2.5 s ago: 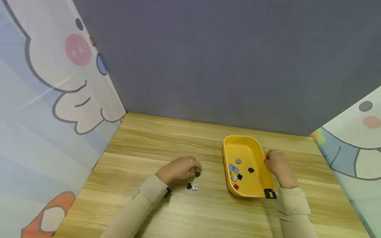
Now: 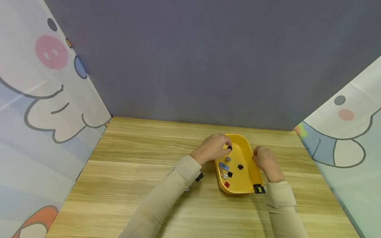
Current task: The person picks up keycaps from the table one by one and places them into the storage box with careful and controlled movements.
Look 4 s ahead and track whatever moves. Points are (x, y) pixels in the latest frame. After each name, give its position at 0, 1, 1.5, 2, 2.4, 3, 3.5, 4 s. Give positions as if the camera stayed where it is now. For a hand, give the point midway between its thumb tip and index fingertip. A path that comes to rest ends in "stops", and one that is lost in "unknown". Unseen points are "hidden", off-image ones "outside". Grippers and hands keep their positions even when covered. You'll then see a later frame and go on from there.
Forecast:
black keycap: (230, 147) (222, 161) stops
black keycap: hidden (180, 188) (180, 187) (180, 187) (176, 185) (185, 174) (212, 157) (235, 148)
left hand: (233, 151) (196, 170) (180, 190) (179, 193) (175, 191) (184, 180) (213, 160) (237, 151)

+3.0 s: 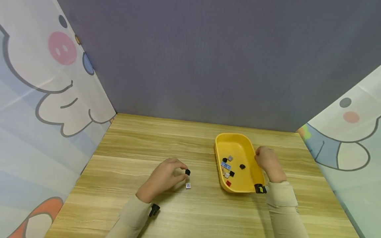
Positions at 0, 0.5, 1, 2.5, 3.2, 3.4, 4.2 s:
black keycap: (188, 172) (215, 155) (237, 148) (232, 162) stops
white keycap: (188, 186) (188, 186) (188, 186) (188, 186) (188, 185) (188, 185) (193, 173)
left hand: (187, 177) (215, 159) (240, 150) (193, 174) (185, 191) (185, 191) (190, 179)

